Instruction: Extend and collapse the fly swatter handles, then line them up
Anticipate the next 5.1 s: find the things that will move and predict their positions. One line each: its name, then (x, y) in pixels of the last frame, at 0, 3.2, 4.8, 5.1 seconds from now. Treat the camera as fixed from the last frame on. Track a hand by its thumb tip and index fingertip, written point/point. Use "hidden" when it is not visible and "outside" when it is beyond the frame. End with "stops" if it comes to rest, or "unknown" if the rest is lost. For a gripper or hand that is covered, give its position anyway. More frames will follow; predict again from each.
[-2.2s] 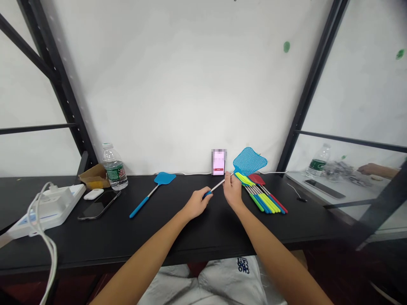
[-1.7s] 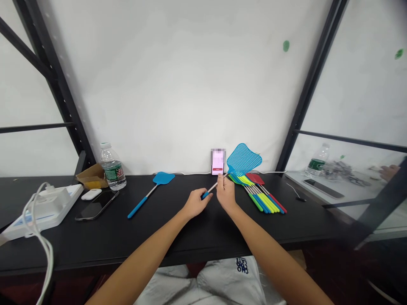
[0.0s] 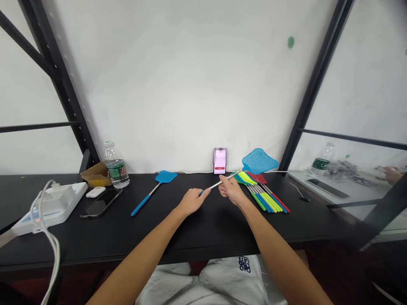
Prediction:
blue fly swatter: (234, 175) (236, 177) (213, 177) (187, 167)
left hand: (210, 190)/(200, 202) (200, 192)/(198, 197) (201, 188)/(200, 194) (184, 181)/(184, 183)

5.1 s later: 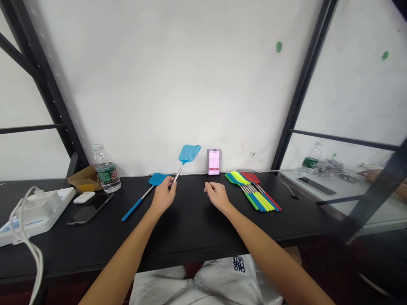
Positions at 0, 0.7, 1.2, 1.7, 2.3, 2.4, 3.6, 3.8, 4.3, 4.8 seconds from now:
blue fly swatter: (180, 169) (154, 192) (151, 193) (149, 192) (144, 192) (144, 193) (142, 197) stops
blue fly swatter: (147, 192) (147, 192) (147, 192) (148, 192) (143, 192) (143, 193) (140, 196) stops
red fly swatter head: (251, 177) (251, 177) (251, 177) (251, 177) (251, 177) (250, 177) (245, 162) (241, 164) (219, 175) (213, 180)
red-grip telescopic swatter handle: (270, 199) (270, 199) (270, 199) (270, 199) (270, 199) (275, 204) (248, 175) (211, 185) (187, 195) (176, 204)
left hand: (177, 183)/(177, 185) (151, 198)/(149, 201) (147, 198)/(145, 198) (149, 195)/(141, 195) (144, 197)/(136, 198) (145, 197)/(136, 198) (171, 189)/(166, 187) (194, 195)/(190, 185) (198, 191)/(199, 191) (196, 193)/(197, 194)
right hand: (207, 183)/(206, 193) (205, 187)/(206, 197) (204, 189)/(205, 199) (204, 189)/(206, 198) (253, 180)/(255, 180) (256, 182)/(259, 182) (244, 170)/(243, 170) (223, 175)/(220, 178) (210, 176)/(207, 185) (201, 182)/(202, 192)

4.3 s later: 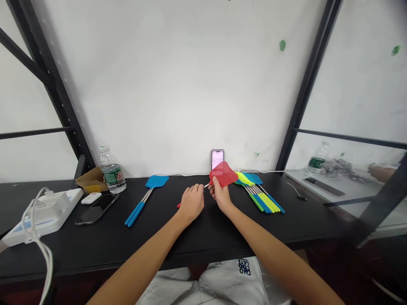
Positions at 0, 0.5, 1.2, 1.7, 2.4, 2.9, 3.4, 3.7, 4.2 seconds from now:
red fly swatter head: (223, 175) (217, 181) (216, 176) (216, 173) (216, 173) (217, 170) (222, 174) (212, 187) (211, 190)
red-grip telescopic swatter handle: (193, 197) (182, 205) (181, 205) (193, 195) (181, 209) (182, 207) (187, 190) (178, 198) (186, 199)
left hand: (203, 192)/(203, 192) (200, 194)/(201, 195) (201, 190)/(202, 195) (204, 188)/(202, 195) (204, 191)/(199, 197) (206, 188)/(201, 194) (193, 185)/(193, 191) (190, 178)/(191, 184) (183, 177)/(184, 181)
right hand: (214, 177)/(211, 186) (205, 183)/(207, 193) (208, 181)/(207, 190) (210, 181)/(207, 187) (210, 182)/(208, 187) (211, 180)/(210, 185) (221, 177)/(223, 184) (212, 190)/(218, 195) (195, 203)/(199, 211)

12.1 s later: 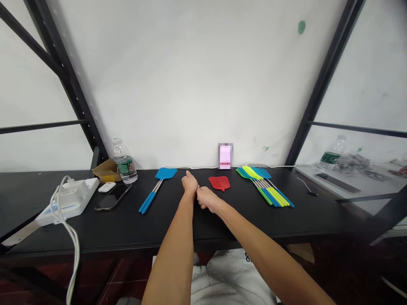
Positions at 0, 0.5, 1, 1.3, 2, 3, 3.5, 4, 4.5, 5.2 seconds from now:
red-grip telescopic swatter handle: (197, 188) (203, 192) (213, 193) (214, 201) (216, 204) (221, 205) (227, 211) (228, 213) (219, 174) (213, 176)
left hand: (187, 169)/(194, 176) (187, 166)/(189, 174) (208, 199)/(211, 200) (212, 208)/(211, 208) (217, 207)/(211, 210) (217, 209)/(213, 212) (222, 214)/(215, 215) (224, 216)/(216, 217) (196, 171)/(188, 167) (214, 186)/(216, 189)
right hand: (193, 187)/(196, 194) (204, 194)/(207, 200) (217, 197)/(217, 199) (217, 205)/(219, 206) (213, 210)/(220, 206) (217, 213)/(227, 208) (228, 223)/(240, 217) (230, 226)/(242, 222) (219, 177)/(219, 186) (220, 167)/(215, 169)

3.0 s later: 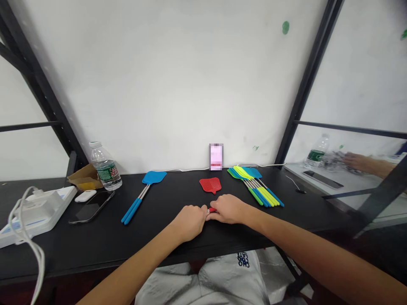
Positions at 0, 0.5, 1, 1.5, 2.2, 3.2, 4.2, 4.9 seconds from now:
red-grip telescopic swatter handle: (211, 210) (217, 216) (219, 219) (208, 177) (203, 180) (211, 190) (214, 192) (201, 187)
left hand: (207, 215)/(203, 218) (212, 220)/(206, 220) (214, 222)/(207, 223) (184, 176)/(176, 172) (204, 190)/(206, 193) (213, 192)/(211, 200) (212, 193)/(204, 207) (208, 191)/(200, 196)
right hand: (207, 219)/(218, 213) (219, 230)/(231, 222) (220, 233)/(233, 228) (208, 180)/(208, 190) (209, 170)/(205, 172) (228, 167)/(224, 175) (247, 157)/(241, 166) (209, 167)/(208, 174)

